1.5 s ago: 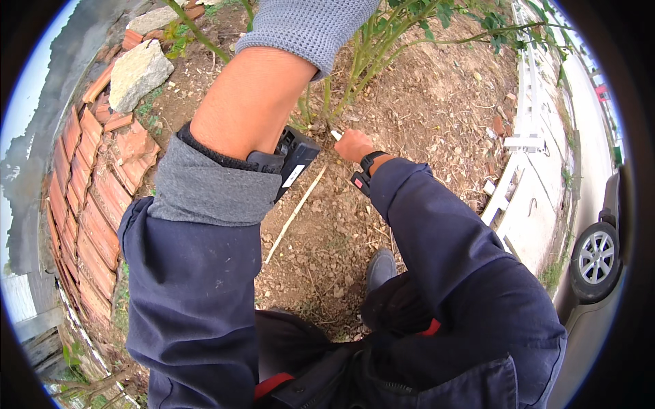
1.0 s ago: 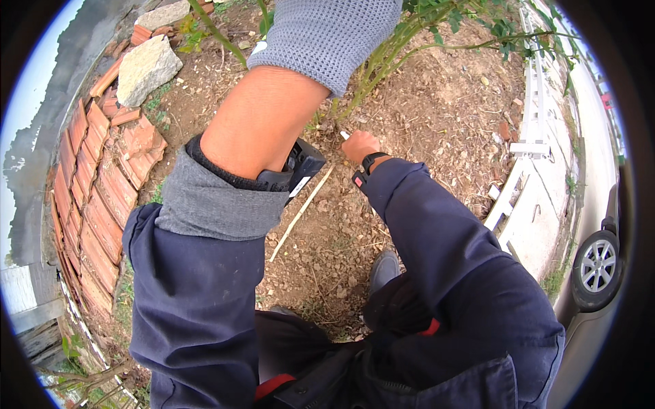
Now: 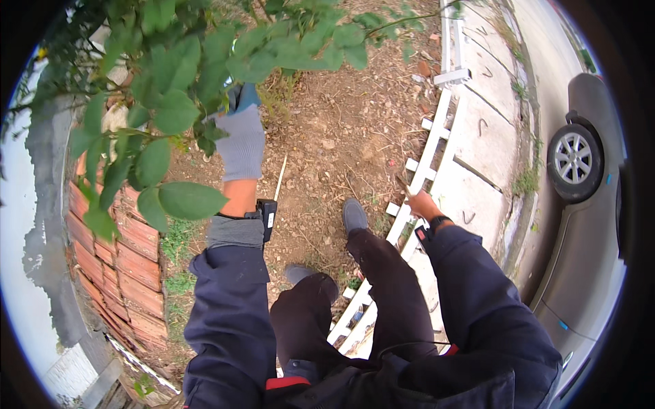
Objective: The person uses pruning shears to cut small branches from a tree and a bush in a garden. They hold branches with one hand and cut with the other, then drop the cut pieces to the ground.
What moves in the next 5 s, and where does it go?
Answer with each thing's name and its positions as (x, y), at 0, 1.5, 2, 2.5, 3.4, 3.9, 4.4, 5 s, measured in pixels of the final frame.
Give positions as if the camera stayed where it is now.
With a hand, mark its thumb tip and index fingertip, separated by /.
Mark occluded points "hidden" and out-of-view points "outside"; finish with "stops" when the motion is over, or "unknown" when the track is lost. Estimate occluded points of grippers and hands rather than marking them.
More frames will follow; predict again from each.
white-handled pruning shears: (407, 191) (532, 251) (499, 251) (449, 331) (369, 405) outside outside outside
long leafy branch: (220, 87) outside outside outside outside outside hidden hidden
left hand: (248, 107)/(245, 94) outside outside outside outside outside outside outside
right hand: (410, 206)/(410, 205) (528, 257)/(531, 261) (500, 258)/(505, 256) (452, 336)/(467, 325) (372, 407)/(380, 402) outside outside outside

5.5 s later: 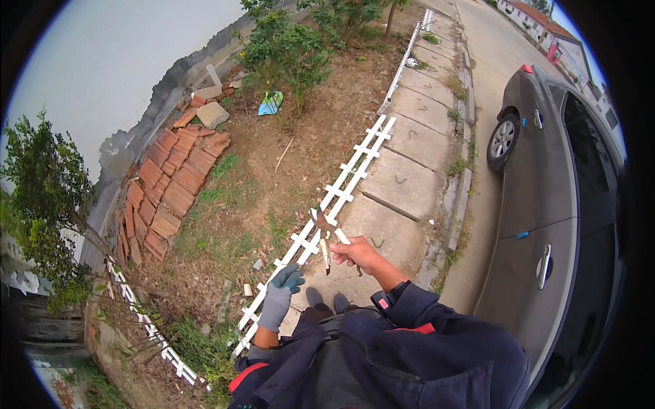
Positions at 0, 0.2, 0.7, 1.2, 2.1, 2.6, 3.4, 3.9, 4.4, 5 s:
white-handled pruning shears: (331, 234) (320, 228) (362, 186) (420, 134) (410, 72) (397, 62) (383, 55) (357, 59) (349, 70) (351, 71)
left hand: (297, 277)/(296, 266) (318, 251)/(317, 244) (357, 212)/(358, 217) (411, 159)/(408, 164) (408, 84)/(405, 86) (394, 72)/(393, 73) (363, 83)/(361, 84) (336, 77)/(329, 80) (327, 77)/(320, 79) (322, 80)/(319, 83)
right hand: (333, 246)/(334, 252) (320, 236)/(323, 243) (362, 202)/(358, 199) (420, 138)/(409, 140) (407, 73)/(404, 78) (398, 63)/(391, 67) (384, 56)/(379, 59) (358, 60)/(358, 63) (353, 69)/(353, 73) (355, 71)/(355, 74)

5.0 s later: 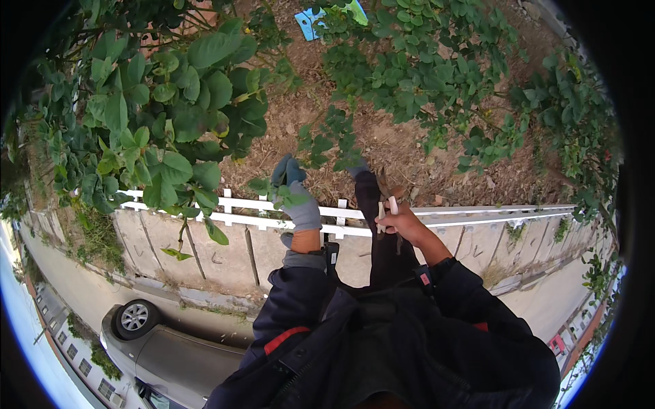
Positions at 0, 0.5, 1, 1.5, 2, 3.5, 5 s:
white-handled pruning shears: (388, 202) (377, 176) (366, 145) (352, 116) (331, 110) (308, 95) (310, 92)
thin leafy sprig: (315, 155) (311, 164) (304, 168) (304, 163) (283, 155) (298, 153) (300, 155)
left hand: (292, 168)/(289, 160) (268, 186)/(268, 180) (272, 191)/(274, 187) (275, 190)/(278, 185) (256, 179)/(258, 176) (275, 159)/(282, 154) (278, 160)/(285, 155)
right hand: (379, 219)/(380, 214) (376, 197)/(383, 193) (367, 161)/(374, 159) (352, 127)/(358, 126) (327, 116)/(330, 120) (298, 99)/(318, 95) (301, 95)/(314, 94)

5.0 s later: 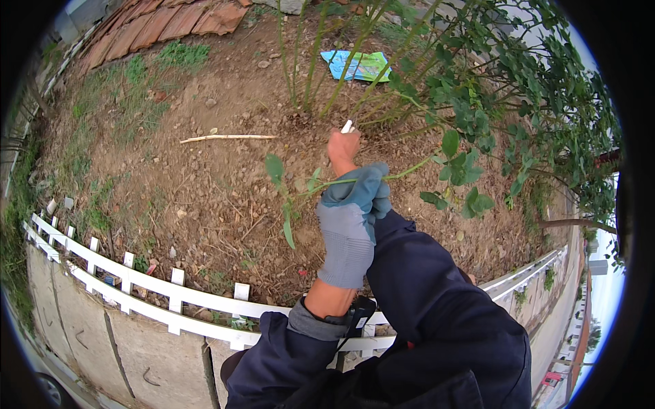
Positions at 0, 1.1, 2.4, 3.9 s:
white-handled pruning shears: (347, 127) (312, 191) hidden hidden
thin leafy sprig: (407, 172) (385, 172) hidden hidden
left hand: (369, 172)/(379, 168) (355, 175)/(358, 168) unknown
right hand: (335, 127)/(350, 132) (329, 250)/(325, 245) unknown

